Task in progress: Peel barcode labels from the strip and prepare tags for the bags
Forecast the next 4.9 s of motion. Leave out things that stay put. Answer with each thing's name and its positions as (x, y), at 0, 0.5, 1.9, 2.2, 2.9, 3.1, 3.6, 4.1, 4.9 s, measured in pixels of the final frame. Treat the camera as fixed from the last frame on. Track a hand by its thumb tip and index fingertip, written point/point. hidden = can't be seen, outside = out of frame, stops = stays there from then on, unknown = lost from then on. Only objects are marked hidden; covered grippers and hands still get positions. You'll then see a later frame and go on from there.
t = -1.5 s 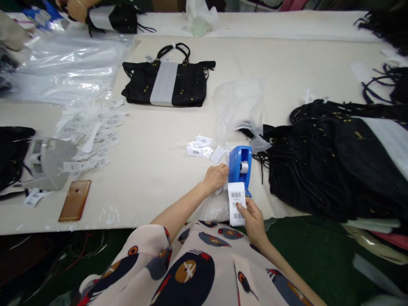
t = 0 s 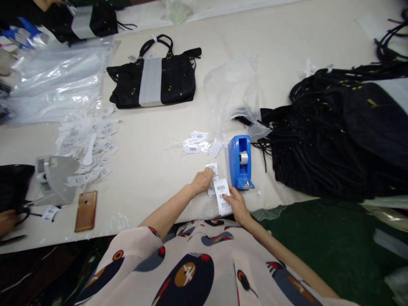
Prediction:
white barcode label strips: (222, 196) (217, 193) hidden (211, 181) (210, 183) (208, 178) (209, 179) (235, 140) hidden
translucent plastic bag: (233, 96) (233, 96) (233, 96) (233, 96) (233, 96) (233, 96) (233, 96) (233, 96) (224, 87)
left hand: (211, 177)/(212, 176) (213, 176)/(210, 177) (208, 154)/(211, 155) (209, 178)/(210, 177) (207, 183)/(210, 181) (207, 183)/(211, 182) (207, 174)/(205, 175) (220, 135)/(223, 132) (216, 129)/(226, 119)
right hand: (224, 196)/(224, 187) (219, 194)/(215, 186) unknown

